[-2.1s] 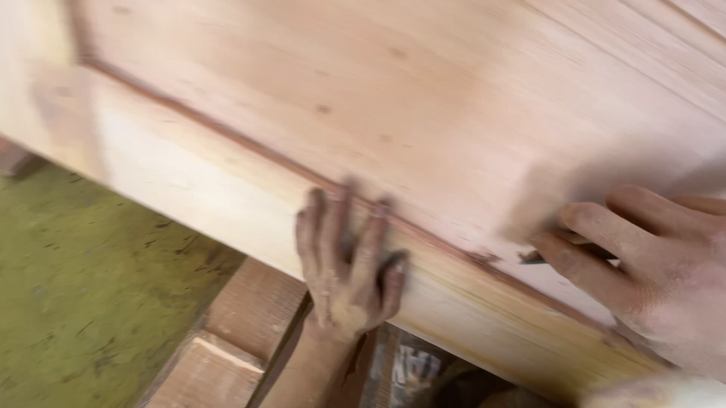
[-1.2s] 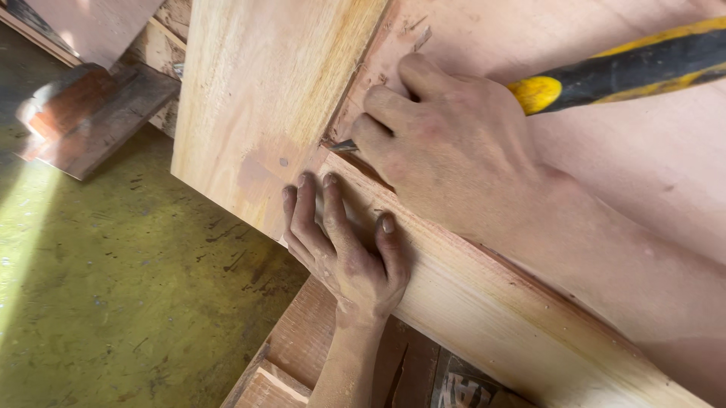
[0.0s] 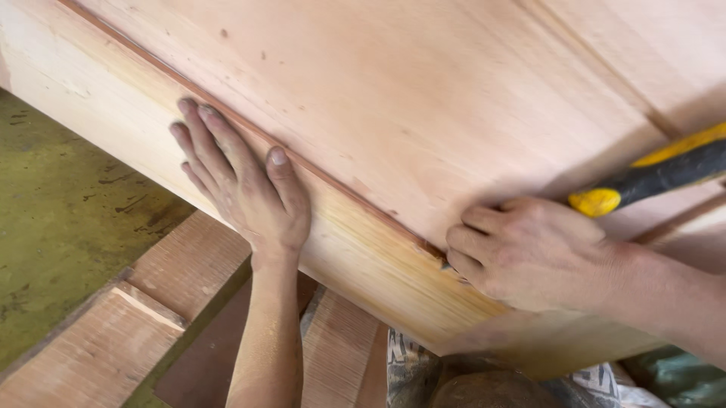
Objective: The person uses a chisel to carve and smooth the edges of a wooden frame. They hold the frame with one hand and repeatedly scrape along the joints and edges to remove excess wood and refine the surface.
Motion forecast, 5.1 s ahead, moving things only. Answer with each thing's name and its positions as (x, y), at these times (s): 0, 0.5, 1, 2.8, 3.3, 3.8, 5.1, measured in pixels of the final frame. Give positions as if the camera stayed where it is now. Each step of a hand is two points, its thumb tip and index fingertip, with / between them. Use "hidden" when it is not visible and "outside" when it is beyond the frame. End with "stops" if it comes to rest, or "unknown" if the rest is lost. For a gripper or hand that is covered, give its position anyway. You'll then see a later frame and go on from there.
chisel with yellow and black handle: (596, 202) (507, 96) (582, 165) outside outside outside outside
left hand: (271, 150)/(206, 111) (264, 165)/(223, 136) (272, 158)/(225, 129) outside/(722, 324) unknown
right hand: (499, 269)/(488, 251) (388, 140)/(363, 133) (451, 206)/(443, 203) outside outside outside outside

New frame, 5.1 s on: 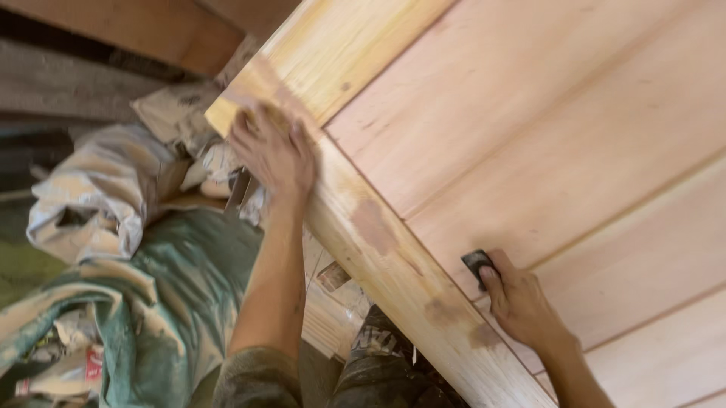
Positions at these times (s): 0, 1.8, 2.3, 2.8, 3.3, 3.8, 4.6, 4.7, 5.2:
chisel with yellow and black handle: (482, 267) (493, 176) (430, 111) (481, 176) (521, 230) (553, 266) (505, 249) (511, 257) (502, 237)
right hand: (481, 264)/(480, 259) (428, 205)/(437, 202) (349, 130)/(364, 125) (405, 192)/(408, 190) (446, 252)/(442, 244) (468, 284)/(468, 272) (427, 263)/(428, 253) (431, 270)/(432, 260) (459, 326)/(456, 309)

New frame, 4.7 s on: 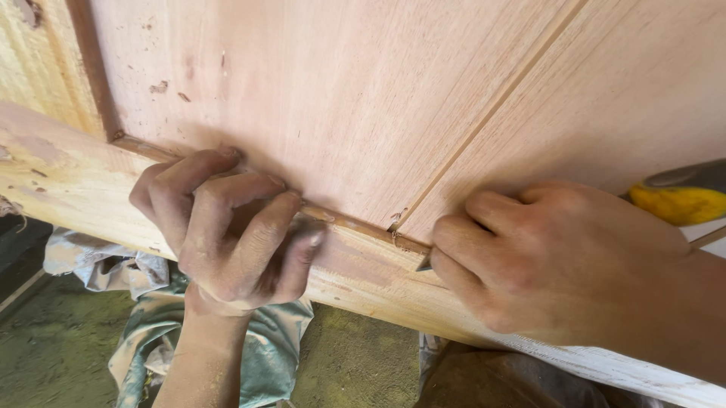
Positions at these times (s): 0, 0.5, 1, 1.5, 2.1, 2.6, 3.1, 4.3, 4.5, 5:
chisel with yellow and black handle: (664, 202) (638, 179) (607, 150) (379, 50) (429, 46) (579, 123) (378, 11) (507, 100) (569, 134) (670, 190)
left hand: (315, 228)/(293, 207) (324, 238)/(313, 225) (209, 206)/(192, 190) (200, 210)/(160, 184) (207, 204)/(162, 180) (208, 209)/(165, 183) (200, 200)/(157, 178) (187, 189)/(153, 172) (193, 192)/(163, 176) (174, 187)/(159, 169)
right hand: (484, 264)/(480, 242) (561, 329)/(547, 292) (421, 246)/(409, 186) (231, 147)/(208, 97) (316, 194)/(318, 156) (437, 234)/(418, 200) (262, 158)/(260, 128) (378, 163)/(345, 156) (411, 182)/(378, 172) (497, 247)/(484, 229)

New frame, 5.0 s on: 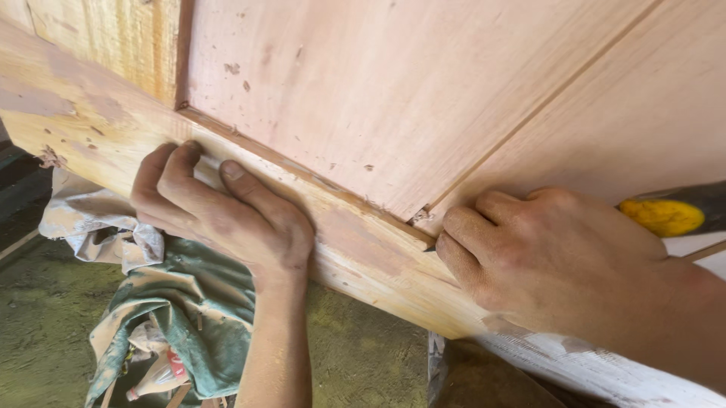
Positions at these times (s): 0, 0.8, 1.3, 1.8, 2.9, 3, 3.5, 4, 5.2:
chisel with yellow and black handle: (658, 215) (702, 228) (642, 210) (721, 240) outside outside (693, 230) outside outside
left hand: (216, 159)/(201, 142) (211, 162)/(191, 147) (204, 158)/(191, 142) (204, 161)/(192, 152) (253, 154)/(178, 117) (382, 221)/(324, 183) (466, 285)/(436, 256) (467, 283)/(438, 254) (455, 269)/(424, 240)
right hand: (498, 252)/(488, 235) (516, 280)/(505, 235) (508, 261)/(505, 240) (546, 294)/(543, 267) (581, 316)/(587, 263) (584, 319)/(566, 258) (533, 252)/(530, 238) (596, 279)/(597, 271) (608, 286)/(607, 261)

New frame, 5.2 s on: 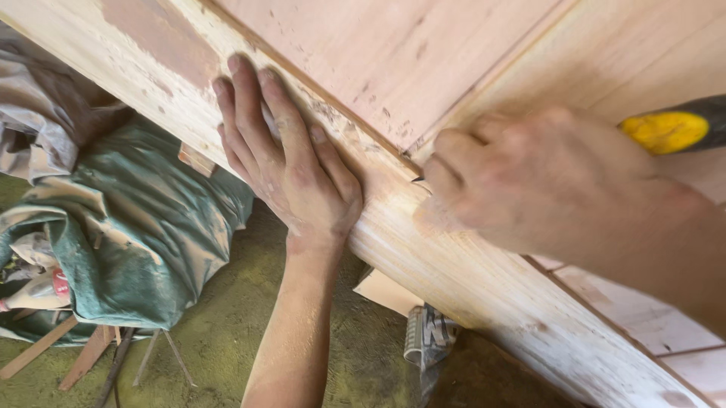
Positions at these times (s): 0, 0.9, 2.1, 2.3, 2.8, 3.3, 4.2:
chisel with yellow and black handle: (658, 133) (637, 151) (698, 352) (674, 367) (560, 396) (555, 332) (541, 316)
left hand: (306, 126)/(262, 71) (309, 127)/(263, 68) (495, 265)/(502, 243) (549, 344)/(563, 313) (438, 237)/(446, 214) (446, 244)/(400, 198) (465, 266)/(424, 229)
right hand: (489, 184)/(492, 156) (435, 212)/(448, 139) (655, 341)/(673, 325) (654, 364)/(652, 348) outside/(536, 361) (596, 380)/(564, 314) (574, 370)/(546, 300)

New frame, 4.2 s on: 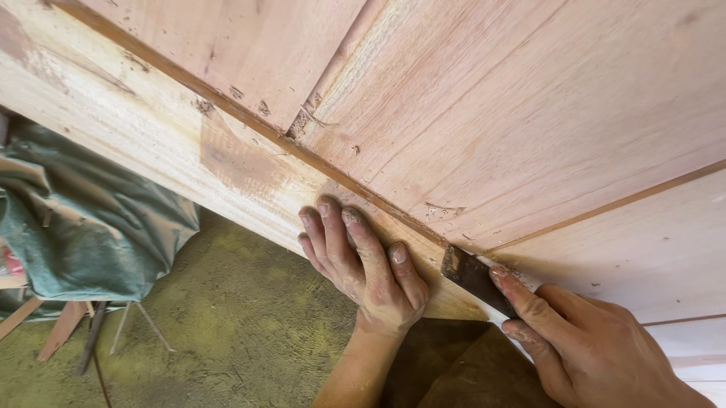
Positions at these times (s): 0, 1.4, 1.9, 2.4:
chisel with yellow and black handle: (488, 287) (469, 269) (467, 268) (515, 237)
left hand: (393, 248)/(346, 211) (399, 245)/(353, 207) (399, 246)/(354, 208) (324, 194)/(274, 154)
right hand: (515, 339)/(493, 271) (496, 325)/(483, 252) (482, 316)/(471, 246) (506, 274)/(505, 222)

